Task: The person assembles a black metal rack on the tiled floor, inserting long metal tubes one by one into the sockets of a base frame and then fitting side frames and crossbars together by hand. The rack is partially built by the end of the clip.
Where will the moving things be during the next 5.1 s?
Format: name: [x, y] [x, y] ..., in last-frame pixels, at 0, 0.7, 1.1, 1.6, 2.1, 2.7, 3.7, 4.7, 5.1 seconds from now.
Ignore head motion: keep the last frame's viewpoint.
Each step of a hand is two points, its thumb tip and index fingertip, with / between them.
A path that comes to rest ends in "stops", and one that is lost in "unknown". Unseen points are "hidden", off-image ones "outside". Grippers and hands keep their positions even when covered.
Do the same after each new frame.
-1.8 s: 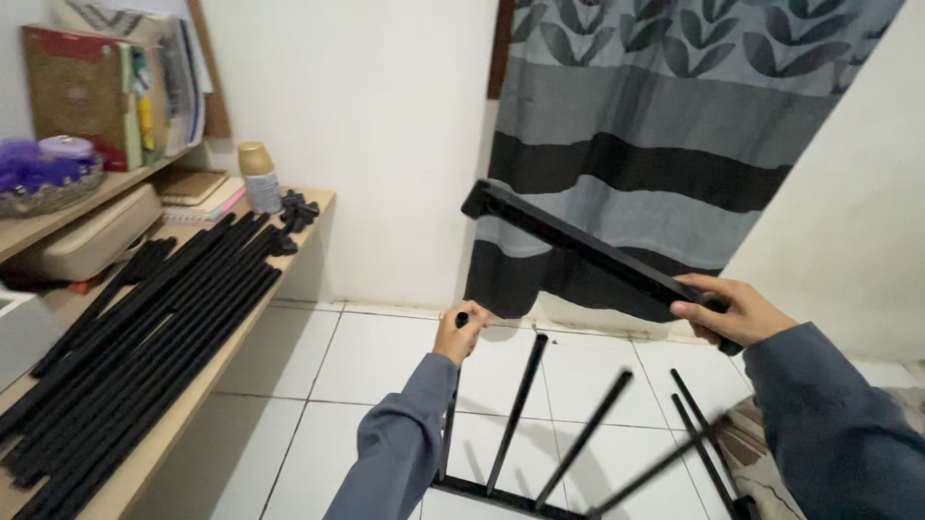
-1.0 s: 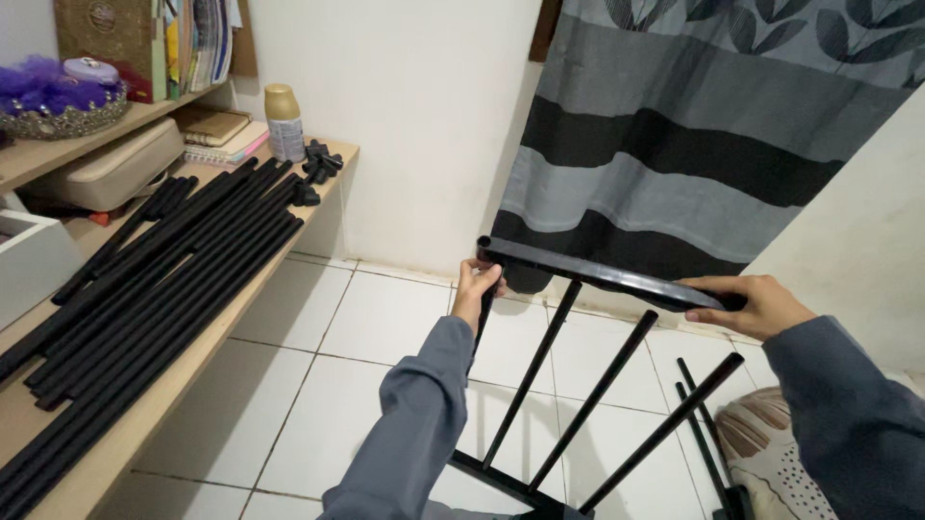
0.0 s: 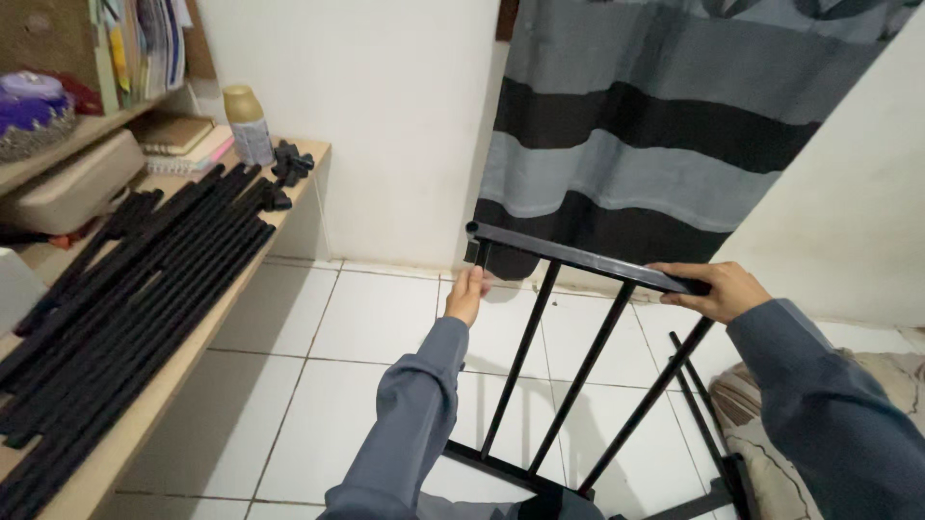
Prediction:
black plastic side bar with sockets: [590, 261] [575, 263] [578, 247] [571, 393] [587, 494] [589, 503] [572, 473] [595, 488] [602, 493]
black rack frame with four tubes: [549, 373] [541, 371] [532, 358] [399, 467] outside [421, 512] [409, 476] [425, 480] [424, 482]
left hand: [488, 242]/[495, 253] [477, 291]/[464, 291] [457, 274]/[440, 256] [473, 350]/[463, 341] [504, 427]/[503, 414] outside outside outside outside
right hand: [660, 303]/[651, 268] [674, 299]/[653, 262] [647, 294]/[647, 265] [576, 454]/[579, 449] outside outside outside/[590, 512] outside outside

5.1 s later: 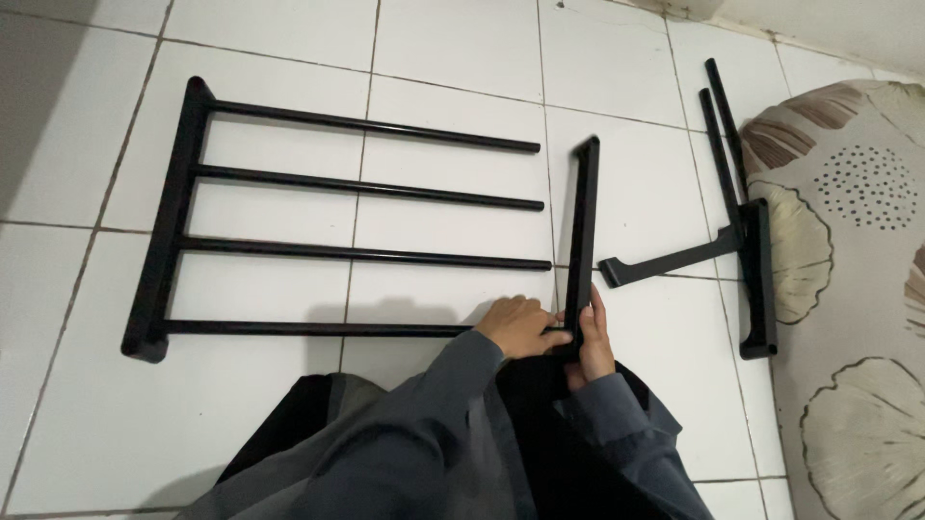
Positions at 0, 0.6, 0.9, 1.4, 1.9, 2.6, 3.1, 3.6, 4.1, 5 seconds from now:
black plastic side bar with sockets: [582, 243] [573, 247] [593, 234] [584, 207] [621, 174] [591, 221] [648, 175] [618, 198] [605, 255] [592, 249]
left hand: [558, 334]/[545, 327] [553, 324]/[546, 306] [557, 343]/[556, 335] [573, 336]/[570, 332] [579, 322]/[564, 332] [583, 330]/[575, 333] [584, 331]/[576, 330] [586, 334]/[580, 329] [592, 337]/[579, 329] [594, 348]/[577, 346]
right hand: [586, 307]/[587, 282] [582, 311]/[581, 288] [581, 314]/[594, 285] [597, 304]/[580, 298] [603, 297]/[588, 284] [604, 295]/[591, 296] [609, 311]/[601, 293] [611, 306]/[603, 291] [625, 311]/[605, 316] [612, 313]/[599, 311]

